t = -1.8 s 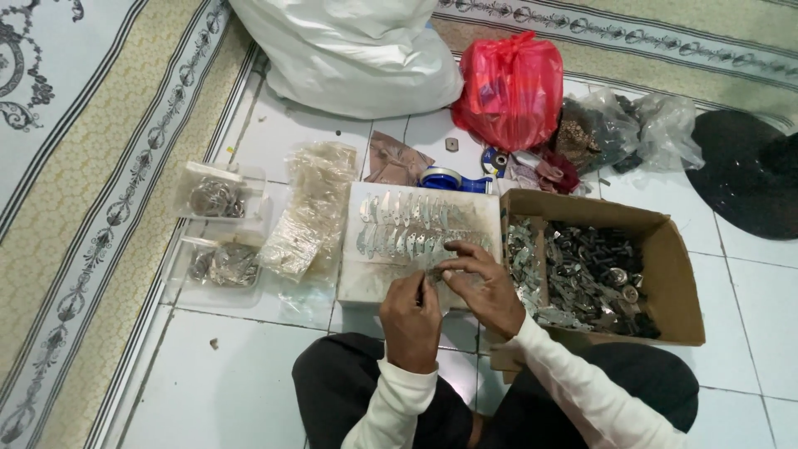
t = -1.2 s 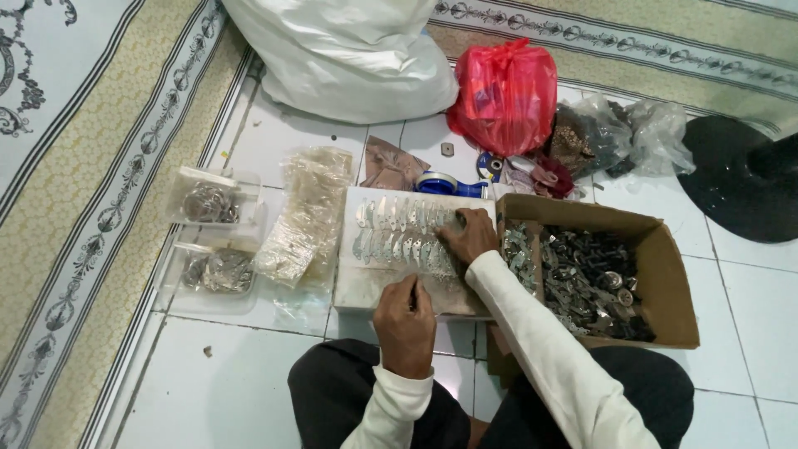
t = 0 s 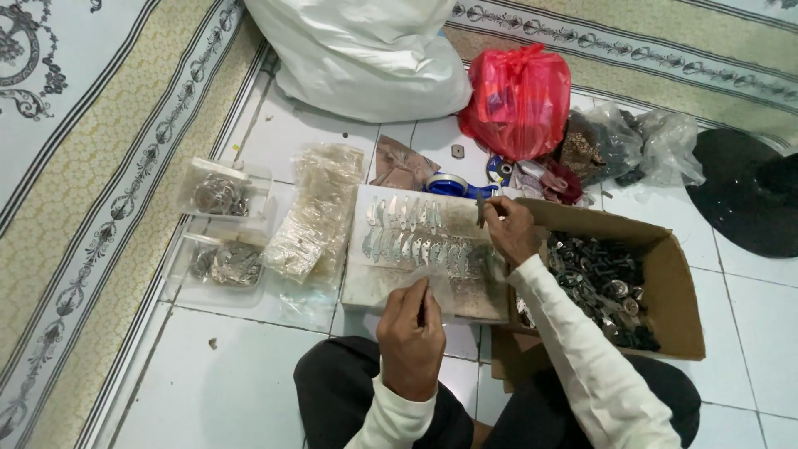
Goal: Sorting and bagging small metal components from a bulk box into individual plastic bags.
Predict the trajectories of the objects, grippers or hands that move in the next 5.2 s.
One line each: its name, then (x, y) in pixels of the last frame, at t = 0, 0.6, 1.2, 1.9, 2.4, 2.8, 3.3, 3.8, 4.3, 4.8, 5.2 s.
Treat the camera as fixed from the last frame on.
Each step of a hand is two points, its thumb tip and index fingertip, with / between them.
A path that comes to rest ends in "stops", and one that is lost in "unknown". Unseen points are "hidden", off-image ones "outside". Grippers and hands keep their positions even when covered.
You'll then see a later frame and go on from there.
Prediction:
curved silver metal piece: (481, 212) (452, 291) hidden hidden hidden hidden hidden hidden hidden hidden hidden
curved silver metal piece: (435, 216) (435, 216) (435, 216) (436, 218) (450, 207) (459, 248) hidden hidden hidden hidden hidden
curved silver metal piece: (421, 213) (421, 213) (421, 213) (421, 213) (421, 213) (421, 213) (421, 213) (419, 217) (435, 214) (456, 195) (443, 258)
left hand: (429, 293)/(426, 278) (434, 294)/(432, 278) (434, 295)/(435, 281) (414, 293)/(415, 280) (408, 291)/(408, 281) (415, 291)/(413, 279) (412, 292)/(414, 282) (406, 291)/(407, 281) stops
right hand: (486, 205)/(481, 206) (466, 281)/(455, 271) (471, 288)/(452, 273) (428, 222)/(444, 211) (460, 227)/(460, 214) (468, 253)/(456, 253) (463, 265)/(449, 256) (409, 221)/(424, 208) (424, 215)/(437, 209) (459, 208)/(464, 201) (449, 262)/(433, 261)

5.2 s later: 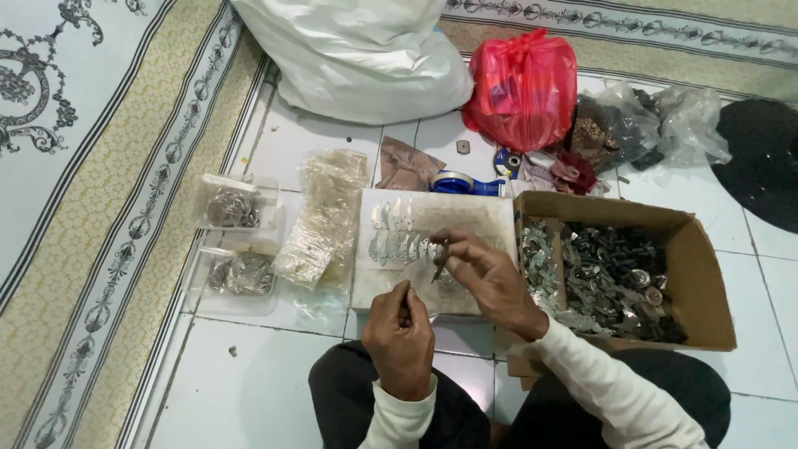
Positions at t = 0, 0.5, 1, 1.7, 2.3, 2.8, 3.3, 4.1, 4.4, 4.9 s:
small clear plastic bag: (421, 281) (422, 281) (417, 281) (414, 283) (417, 282) (417, 281) (402, 279) stops
curved silver metal piece: (408, 213) (408, 213) (409, 215) (429, 199) (420, 272) hidden hidden hidden hidden hidden
curved silver metal piece: (378, 216) (378, 216) (378, 216) (378, 216) (378, 216) (378, 216) (390, 201) (421, 201) (421, 190) (424, 192)
left hand: (407, 292)/(407, 283) (406, 293)/(406, 284) (401, 292)/(401, 283) (398, 293)/(396, 283) (404, 291)/(402, 282) (399, 293)/(399, 284) (388, 292)/(385, 282) stops
right hand: (448, 263)/(433, 263) (459, 248)/(450, 239) (392, 221)/(414, 211) (437, 214)/(437, 210) (428, 273)/(417, 271) (388, 219)/(402, 208) (395, 211)/(405, 210) (410, 209)/(420, 198) (431, 206)/(422, 187) (417, 199)/(421, 187)

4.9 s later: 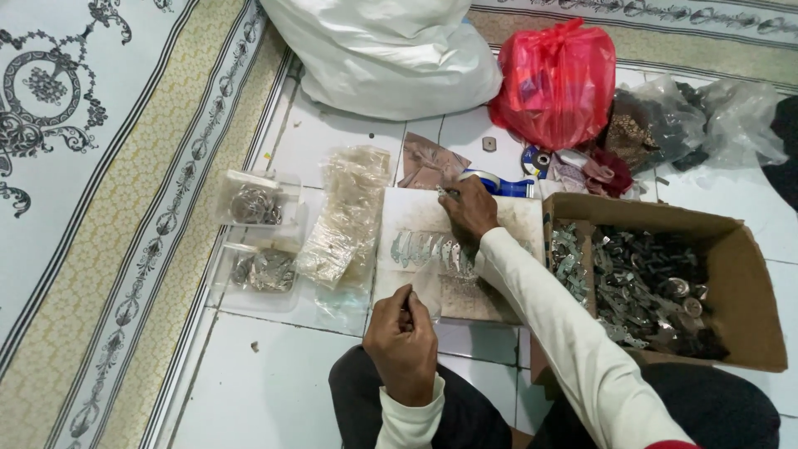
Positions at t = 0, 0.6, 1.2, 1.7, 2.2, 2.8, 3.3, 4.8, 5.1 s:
small clear plastic bag: (426, 287) (428, 285) (428, 284) (427, 288) (436, 292) (445, 294) stops
curved silver metal piece: (448, 192) (450, 191) (447, 207) (428, 285) hidden hidden hidden hidden hidden
left hand: (411, 297)/(410, 286) (412, 297)/(411, 287) (414, 294)/(412, 284) (416, 296)/(416, 285) (422, 299)/(421, 290) stops
right hand: (440, 198)/(444, 185) (443, 199)/(444, 178) (448, 198)/(450, 202) (431, 293)/(434, 280) (526, 262)/(532, 249) (516, 258)/(522, 246) (511, 245)/(526, 250) (492, 263)/(507, 247) (502, 262)/(514, 249)

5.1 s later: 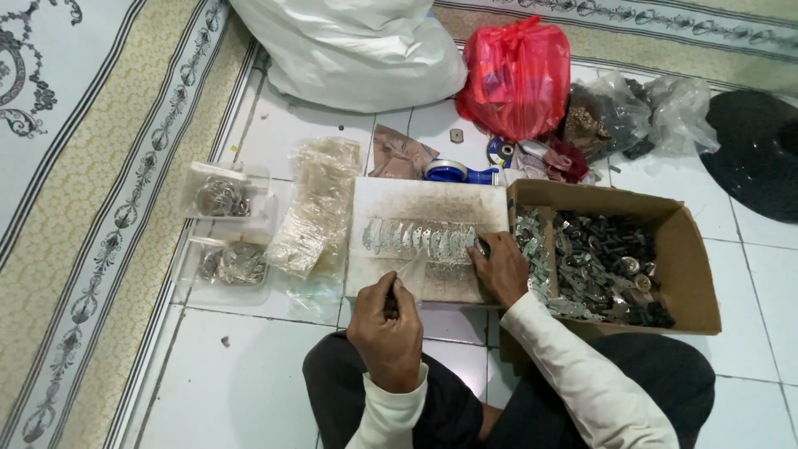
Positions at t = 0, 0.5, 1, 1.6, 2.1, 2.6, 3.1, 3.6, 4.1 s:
curved silver metal piece: (473, 238) (476, 241) (484, 221) (412, 277) hidden hidden hidden hidden hidden
curved silver metal piece: (445, 242) (445, 242) (445, 242) (450, 244) (454, 245) (462, 242) (461, 241) (473, 245) (475, 226)
right hand: (470, 249)/(481, 236) (481, 248)/(482, 243) (492, 228)/(485, 231) (426, 274)/(414, 270) (447, 248)/(459, 233) (455, 248)/(463, 228) (457, 246)/(468, 241) (466, 245)/(473, 239) (473, 226)/(477, 222)

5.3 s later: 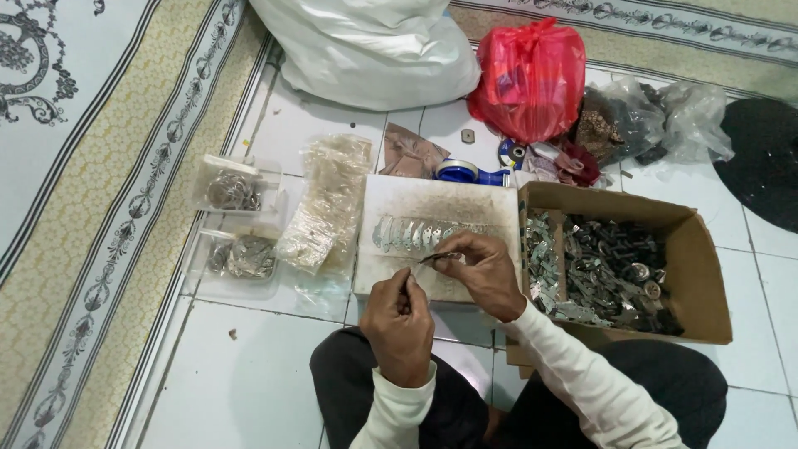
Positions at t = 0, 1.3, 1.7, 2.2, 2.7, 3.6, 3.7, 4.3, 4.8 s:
curved silver metal piece: (438, 257) (429, 275) hidden hidden hidden hidden hidden hidden hidden
curved silver metal piece: (442, 239) (442, 239) (442, 239) (444, 233) (461, 228) (461, 220) (460, 218) (422, 264) (419, 267)
right hand: (433, 264)/(438, 254) (423, 288)/(428, 280) (461, 228)/(458, 221) (436, 239)/(450, 221) (455, 230)/(465, 219) (453, 226)/(457, 217) (453, 225)/(458, 218) (429, 263)/(434, 256) (422, 264)/(428, 259)

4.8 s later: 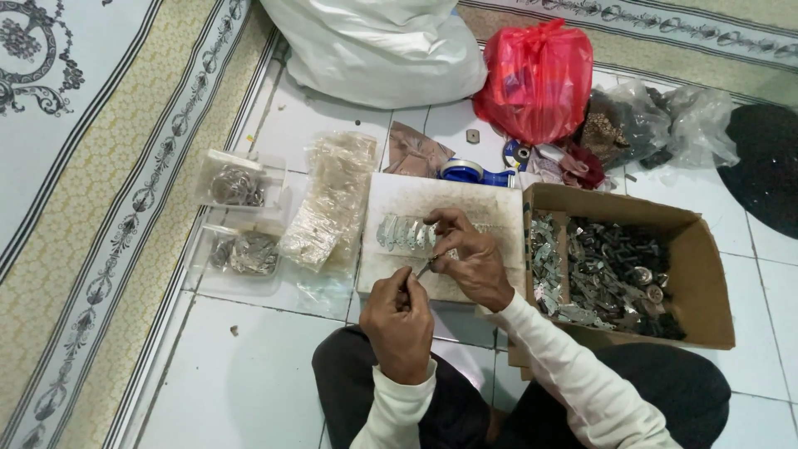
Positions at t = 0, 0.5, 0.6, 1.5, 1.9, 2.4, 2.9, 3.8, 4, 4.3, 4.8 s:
small clear plastic bag: (421, 276) (423, 275) (424, 275) (414, 271) (412, 271) (413, 272) (418, 271) (411, 276) (413, 275) (414, 275) (406, 271)
curved silver metal piece: (430, 234) (430, 234) (430, 234) (434, 232) (439, 224) (436, 224) (426, 255) (406, 265) hidden hidden hidden
left hand: (408, 278)/(409, 269) (408, 278)/(409, 269) (409, 278)/(411, 269) (396, 278)/(397, 269) (396, 279)/(395, 269) (395, 279)/(396, 269) (400, 278)/(400, 270) (394, 277)/(395, 268) (395, 277)/(397, 270) (399, 278)/(399, 271) (387, 280)/(386, 269)
right hand: (427, 264)/(433, 259) (426, 270)/(430, 265) (427, 266)/(431, 260) (424, 242)/(439, 222) (442, 230)/(447, 211) (441, 228)/(444, 222) (433, 255)/(428, 248) (427, 301)/(412, 273) (433, 284)/(421, 267) (427, 271)/(413, 243) (399, 241)/(418, 217)

